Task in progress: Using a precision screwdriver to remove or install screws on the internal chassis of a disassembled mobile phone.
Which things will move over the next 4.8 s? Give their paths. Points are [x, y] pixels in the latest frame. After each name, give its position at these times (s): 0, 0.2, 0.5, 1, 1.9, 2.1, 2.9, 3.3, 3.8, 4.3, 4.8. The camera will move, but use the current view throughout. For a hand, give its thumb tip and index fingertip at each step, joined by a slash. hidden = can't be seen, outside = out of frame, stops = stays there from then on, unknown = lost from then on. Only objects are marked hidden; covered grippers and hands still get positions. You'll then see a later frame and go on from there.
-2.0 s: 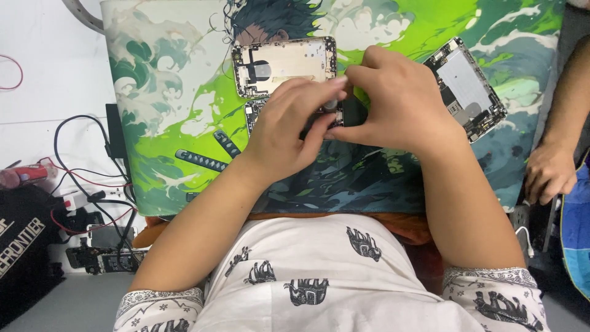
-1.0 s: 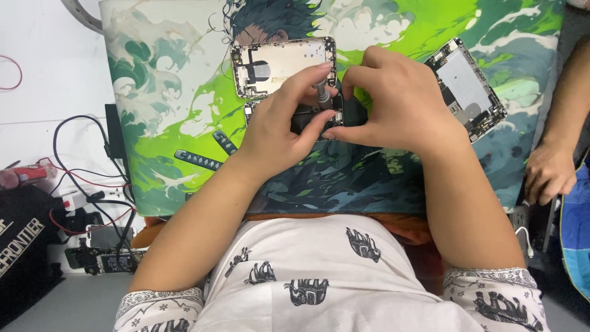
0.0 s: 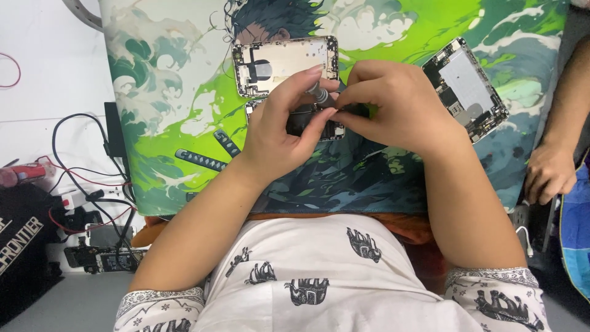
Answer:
grey precision screwdriver: [320, 94] [297, 86] [309, 83] [311, 87] [312, 95] [312, 97] [291, 84] [293, 83] [300, 92] [317, 104] [309, 97]
left hand: [332, 111]/[318, 74] [315, 101]/[286, 64] [319, 100]/[308, 59] [319, 103]/[312, 66] [320, 118]/[331, 95] [315, 108]/[315, 83] [302, 98]/[283, 66] [300, 96]/[286, 65] [304, 99]/[303, 78] [301, 123]/[334, 106] [296, 115]/[319, 88]
right hand: [336, 110]/[340, 112] [340, 96]/[338, 95] [333, 93]/[342, 92] [334, 94]/[341, 95] [339, 89]/[341, 92] [346, 81]/[363, 93] [336, 88]/[332, 91] [329, 103]/[335, 102] [330, 103]/[337, 102] [344, 101]/[345, 102] [331, 102]/[341, 105]

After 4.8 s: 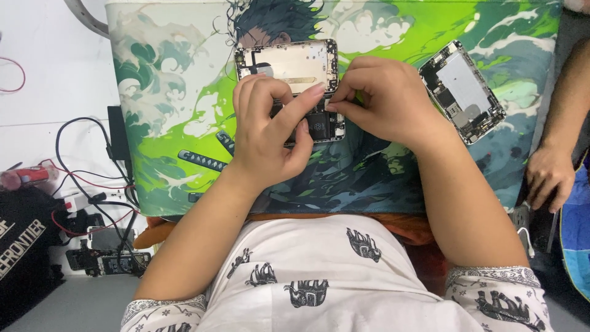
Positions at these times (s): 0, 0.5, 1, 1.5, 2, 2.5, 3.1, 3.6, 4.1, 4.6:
grey precision screwdriver: [309, 98] [302, 92] [303, 94] [304, 94] [304, 92] [302, 91] [301, 91] [304, 91] [299, 88] [283, 93]
left hand: [297, 116]/[319, 89] [305, 101]/[303, 76] [305, 101]/[307, 80] [306, 101]/[308, 80] [305, 99]/[306, 78] [305, 98]/[304, 77] [306, 98]/[303, 76] [308, 98]/[305, 76] [305, 99]/[297, 72] [293, 103]/[263, 81]
right hand: [331, 104]/[340, 106] [329, 105]/[337, 105] [328, 105]/[338, 106] [330, 105]/[338, 106] [331, 105]/[337, 105] [330, 106]/[338, 106] [329, 106]/[338, 106] [329, 105]/[337, 105] [324, 103]/[326, 99] [328, 99]/[331, 99]

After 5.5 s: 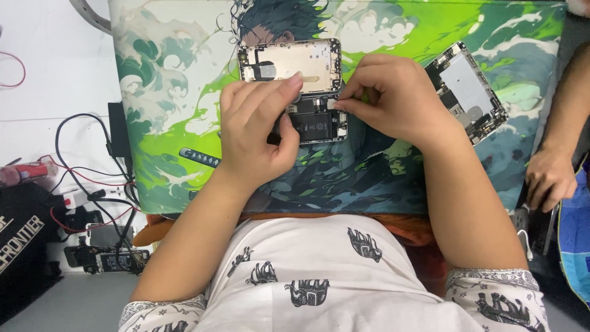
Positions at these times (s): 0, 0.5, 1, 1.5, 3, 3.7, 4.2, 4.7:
grey precision screwdriver: [291, 94] [293, 96] [274, 86] [277, 84] stops
left hand: [281, 114]/[300, 84] [286, 111]/[297, 78] [287, 98]/[259, 66] [289, 97]/[270, 65] [287, 94]/[269, 62] stops
right hand: [335, 104]/[345, 102] [334, 105]/[345, 103] [322, 103]/[324, 102] [315, 111]/[322, 110] [314, 113]/[325, 112] [314, 113]/[320, 109] [320, 102]/[330, 103] [314, 113]/[320, 111]

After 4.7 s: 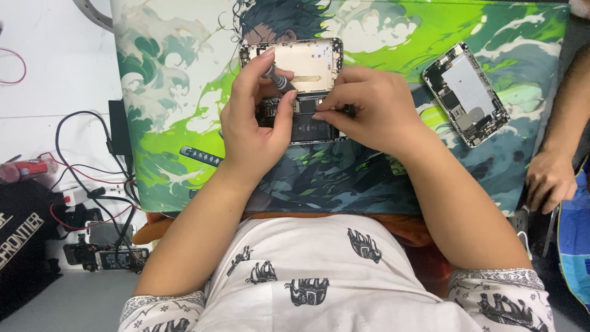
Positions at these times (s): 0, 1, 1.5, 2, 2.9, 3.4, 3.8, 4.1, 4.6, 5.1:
grey precision screwdriver: [279, 80] [280, 80] [279, 79] [279, 78] [285, 85] [271, 87] [328, 89] [333, 88] [356, 120] [352, 114]
left hand: [290, 92]/[268, 58] [291, 92]/[270, 59] [289, 90]/[270, 59] [290, 90]/[271, 57] [297, 96]/[273, 61] [283, 97]/[242, 61] [338, 105]/[327, 67] [341, 104]/[335, 67] [342, 133]/[378, 126] [334, 127]/[370, 108]
right hand: [316, 112]/[322, 110] [317, 112]/[323, 111] [316, 111]/[322, 111] [316, 112]/[323, 111] [313, 109]/[317, 104] [341, 84]/[342, 82] [347, 101]/[359, 99] [352, 97]/[361, 97] [355, 100]/[363, 98] [359, 97]/[360, 101]

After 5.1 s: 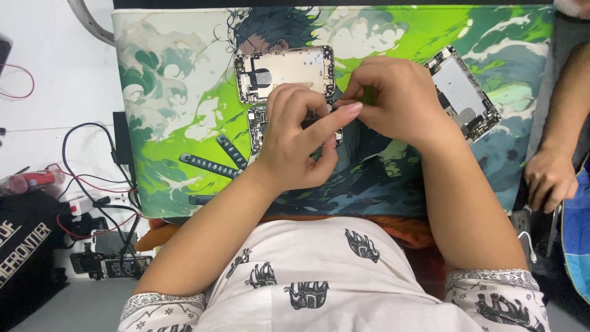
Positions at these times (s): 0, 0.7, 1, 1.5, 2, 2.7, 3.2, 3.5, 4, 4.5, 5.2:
grey precision screwdriver: [341, 117] [335, 110] [332, 107] [330, 102] stops
left hand: [326, 130]/[356, 110] [336, 118]/[342, 96] [335, 117]/[339, 93] [336, 114]/[334, 85] [333, 113]/[331, 83] stops
right hand: [351, 101]/[351, 105] [349, 99]/[359, 102] [346, 99]/[355, 102] [342, 100]/[350, 103] stops

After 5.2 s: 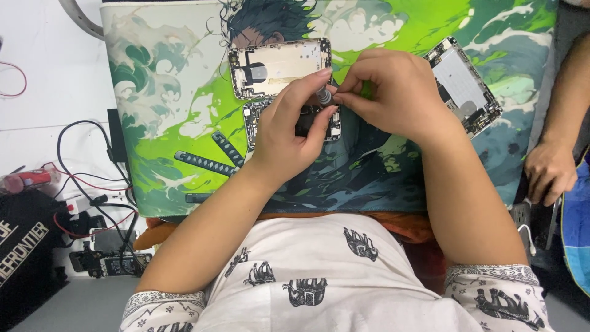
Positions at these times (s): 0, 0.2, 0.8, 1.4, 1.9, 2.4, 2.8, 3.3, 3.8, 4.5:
grey precision screwdriver: [324, 95] [319, 93] [299, 84] [297, 85] [324, 102] hidden hidden hidden [320, 102] [315, 111]
left hand: [333, 108]/[326, 76] [329, 106]/[318, 73] [312, 97]/[282, 65] [309, 98]/[278, 68] [333, 116]/[327, 84] [334, 121]/[345, 101] [323, 143]/[361, 132] [336, 126]/[353, 108] [329, 116]/[318, 82] [325, 123]/[314, 94]
right hand: [337, 94]/[347, 97] [337, 94]/[346, 96] [332, 103]/[335, 99] [331, 102]/[333, 99] [333, 99]/[345, 100] [351, 100]/[354, 100] [340, 101]/[350, 104] [354, 101]/[351, 101] [354, 118]/[356, 113] [345, 113]/[351, 113]

